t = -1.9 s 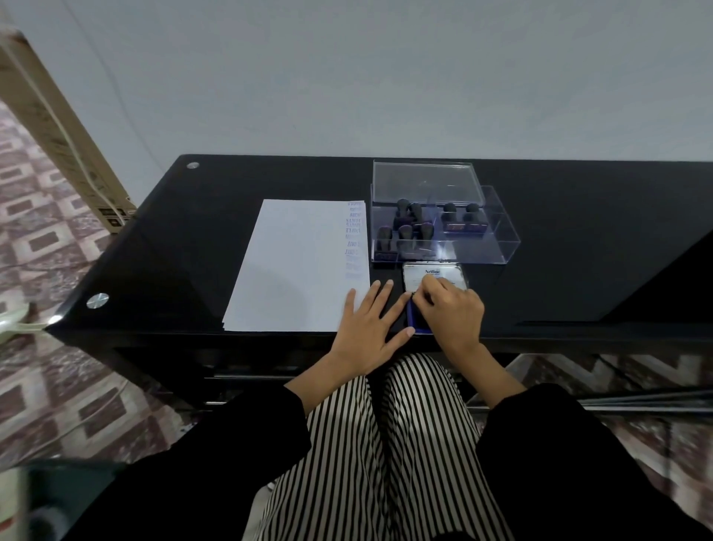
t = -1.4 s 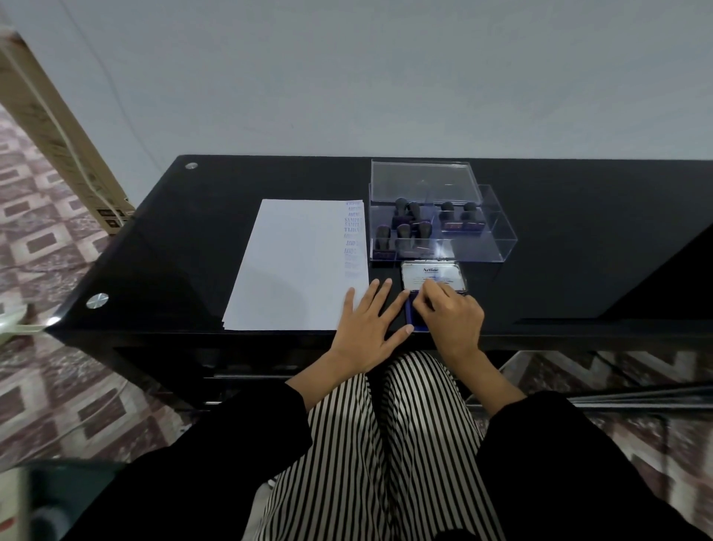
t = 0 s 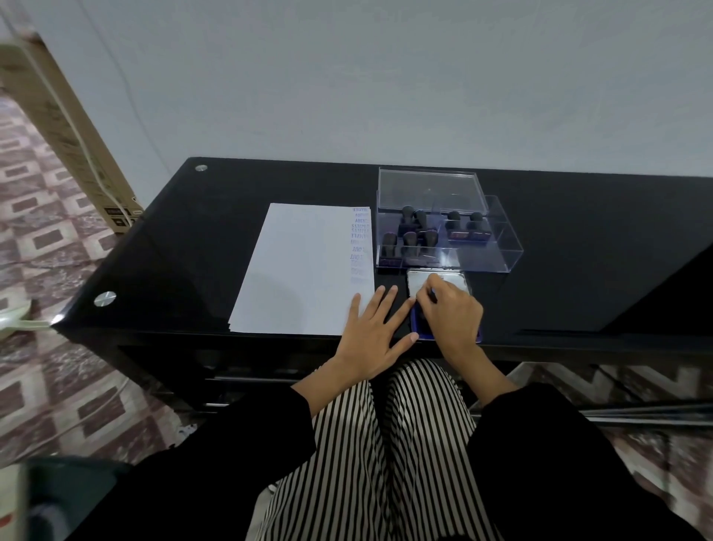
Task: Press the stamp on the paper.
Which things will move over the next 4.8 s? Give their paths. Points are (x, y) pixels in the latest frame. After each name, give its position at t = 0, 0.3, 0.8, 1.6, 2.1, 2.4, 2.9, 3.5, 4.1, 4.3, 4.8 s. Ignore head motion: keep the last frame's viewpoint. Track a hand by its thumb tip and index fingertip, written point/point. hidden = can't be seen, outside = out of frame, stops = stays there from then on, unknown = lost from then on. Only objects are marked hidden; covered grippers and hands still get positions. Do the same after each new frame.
black-handled rubber stamp: (432, 297) (433, 307) (433, 300) (367, 283) (359, 284) (358, 285) (357, 285) (357, 284) (357, 286) (357, 284) (414, 281)
left hand: (416, 333)/(411, 293) (416, 333)/(409, 293) (421, 333)/(411, 294) (307, 287)/(310, 266) (307, 285)/(309, 264) (307, 287)/(309, 265) (306, 287)/(309, 266) (306, 286)/(309, 267) (306, 287)/(309, 266) (305, 286)/(309, 265) (312, 283)/(315, 266)
right hand: (430, 283)/(434, 300) (432, 291)/(437, 309) (430, 288)/(436, 306) (366, 254)/(373, 270) (359, 259)/(368, 273) (357, 274)/(361, 274) (357, 265)/(364, 283) (358, 259)/(362, 277) (357, 262)/(362, 280) (356, 267)/(362, 282) (411, 261)/(416, 275)

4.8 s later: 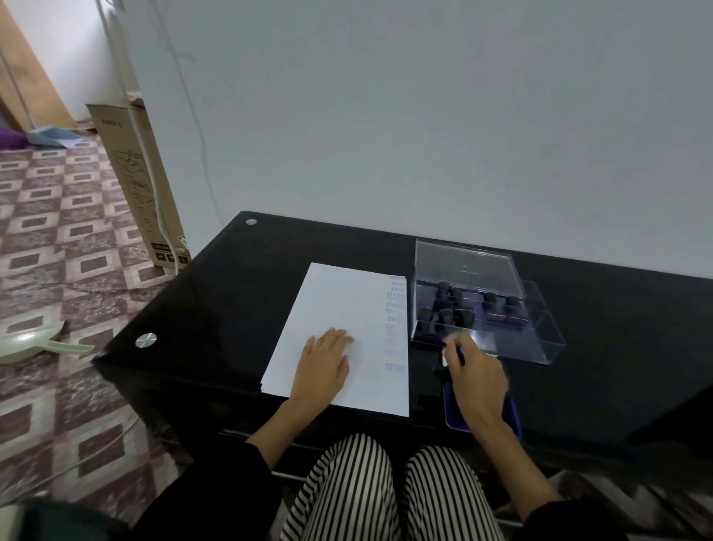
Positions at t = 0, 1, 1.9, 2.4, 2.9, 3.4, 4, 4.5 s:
black-handled rubber stamp: (452, 364) (474, 389) (477, 400) (475, 389) (441, 378) (407, 368) (395, 369) (391, 371)
left hand: (347, 351)/(351, 333) (438, 398)/(429, 400) (439, 396)/(433, 395) (445, 411)/(442, 400) (392, 359)/(397, 334) (361, 371)/(361, 336) stops
right hand: (451, 343)/(454, 358) (463, 388)/(473, 395) (475, 383)/(473, 395) (465, 384)/(472, 393) (425, 371)/(438, 385) (408, 346)/(415, 362) (392, 353)/(401, 365) (395, 344)/(400, 365)

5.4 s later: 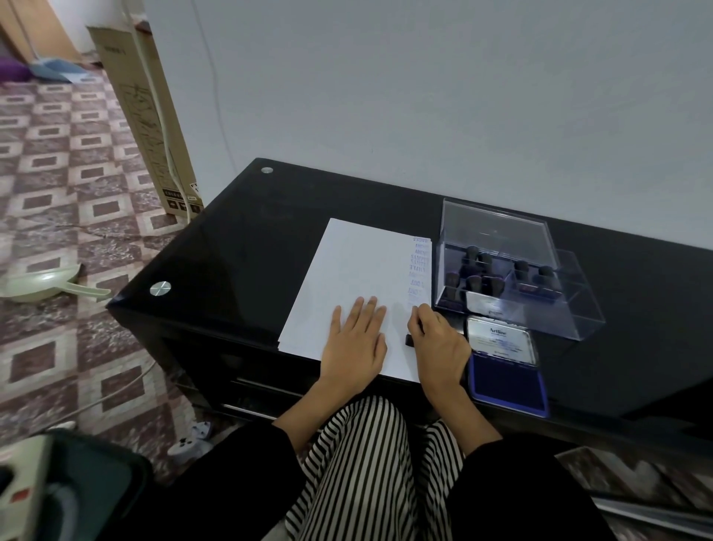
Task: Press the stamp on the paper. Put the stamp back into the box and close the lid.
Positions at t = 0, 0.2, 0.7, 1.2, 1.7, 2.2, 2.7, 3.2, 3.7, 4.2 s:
black-handled rubber stamp: (413, 337) (414, 336) (438, 332) (499, 359) (507, 359) (498, 219) (463, 235) (455, 246) (447, 255) (447, 255)
left hand: (383, 333)/(381, 299) (383, 335)/(381, 300) (386, 335)/(381, 302) (438, 370)/(438, 341) (451, 370)/(451, 346) (464, 246)/(469, 225) (440, 233)/(441, 222) (443, 238)/(446, 227) (438, 242)/(442, 222) (455, 259)/(459, 242)
right hand: (420, 307)/(423, 329) (420, 310)/(423, 331) (435, 317)/(443, 333) (497, 342)/(498, 364) (498, 347)/(507, 366) (501, 213)/(506, 209) (460, 231)/(460, 225) (454, 235)/(460, 232) (458, 244)/(458, 240) (508, 269)/(497, 260)

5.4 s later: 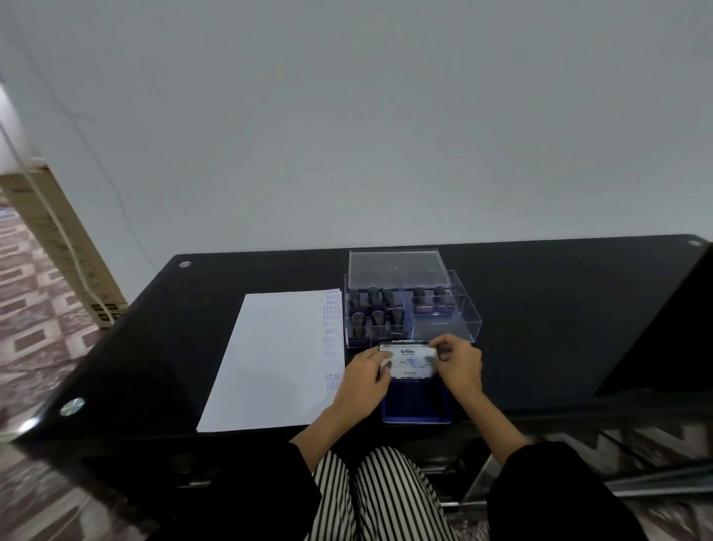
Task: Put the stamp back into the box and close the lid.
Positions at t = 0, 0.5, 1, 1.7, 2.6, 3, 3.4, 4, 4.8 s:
Artline ink pad with white lid: (412, 382) (412, 386) (411, 394) (410, 390) (439, 297) (444, 304) (444, 309) (438, 315) (439, 325)
left hand: (387, 365)/(391, 348) (375, 358)/(392, 356) (399, 408)/(399, 382) (400, 411)/(395, 376) (438, 321)/(425, 291) (440, 318)/(433, 295) (440, 307)/(437, 296) (434, 311)/(436, 304) (438, 314)/(421, 330)
right hand: (436, 361)/(431, 348) (441, 372)/(432, 358) (422, 427)/(422, 389) (419, 405)/(436, 364) (455, 299)/(462, 289) (450, 324)/(457, 292) (455, 306)/(449, 292) (452, 313)/(439, 305) (448, 316)/(456, 335)

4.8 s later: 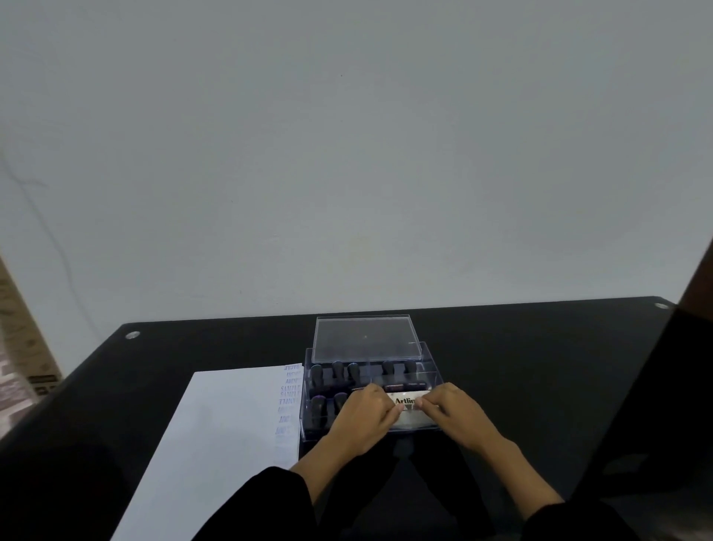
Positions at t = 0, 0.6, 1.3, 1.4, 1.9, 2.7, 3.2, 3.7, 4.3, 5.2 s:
Artline ink pad with white lid: (409, 408) (408, 407) (408, 407) (408, 407) (408, 407) (408, 407) (408, 407) (408, 407) (401, 392) (384, 340)
clear plastic lid: (365, 338) (369, 337) (365, 341) (366, 340) (368, 304) (374, 376) (372, 377) (369, 376) (367, 361) (355, 316)
clear plastic box of stamps: (373, 396) (373, 396) (373, 396) (373, 396) (373, 396) (373, 396) (373, 396) (371, 399) (369, 382) (358, 332)
left hand: (405, 400)/(388, 417) (346, 312)/(353, 310) (336, 331)/(331, 331) (332, 325)/(331, 326) (323, 287)/(323, 283) (321, 363)/(319, 359) (330, 378)/(313, 355) (331, 380)/(310, 358) (326, 367)/(311, 348) (321, 322)/(307, 312)
right hand: (417, 400)/(427, 423) (413, 327)/(408, 322) (397, 333)/(399, 332) (401, 327)/(403, 325) (412, 294)/(410, 286) (418, 363)/(418, 348) (422, 372)/(422, 359) (435, 387)/(434, 359) (432, 370)/(426, 346) (405, 319)/(401, 307)

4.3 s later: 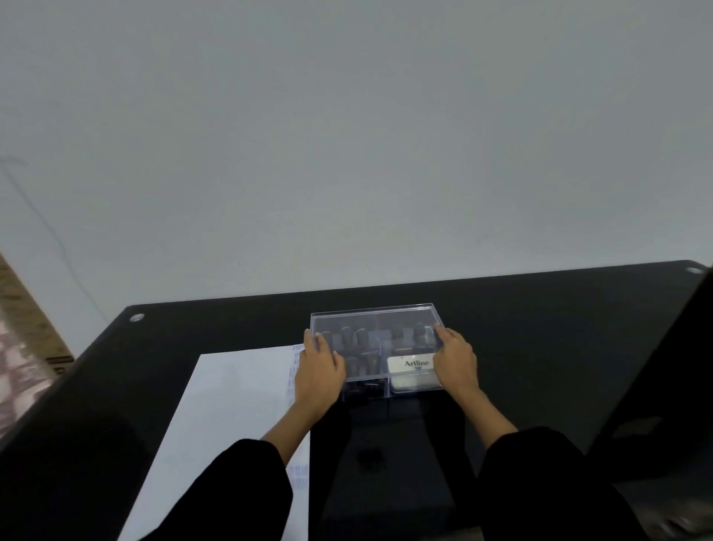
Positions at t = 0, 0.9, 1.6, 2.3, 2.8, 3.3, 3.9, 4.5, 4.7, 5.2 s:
Artline ink pad with white lid: (414, 370) (395, 316) (390, 307) stops
clear plastic lid: (378, 340) (364, 292) (359, 284) (349, 282) (357, 291) stops
clear plastic box of stamps: (381, 361) (369, 311) (365, 300) (355, 298) (363, 305) stops
white stamped paper sheets: (228, 441) (228, 441) (228, 441) (228, 441) (228, 441) (252, 430) (245, 429) (245, 334) (252, 333) (252, 327)
left hand: (335, 347)/(318, 328) (328, 300)/(314, 289) (327, 290)/(314, 282) (312, 298)/(306, 287) (238, 390)/(234, 365) (195, 453)/(166, 436) (161, 438)/(163, 422) (158, 405)/(156, 384) (165, 414)/(167, 395) (179, 360)/(174, 343)
right hand: (448, 348)/(440, 322) (417, 294)/(413, 281) (412, 285)/(409, 273) (388, 296)/(384, 277) (308, 392)/(303, 369) (290, 449)/(301, 419) (282, 435)/(286, 431) (277, 401)/(285, 367) (285, 409)/(290, 379) (293, 360)/(291, 343)

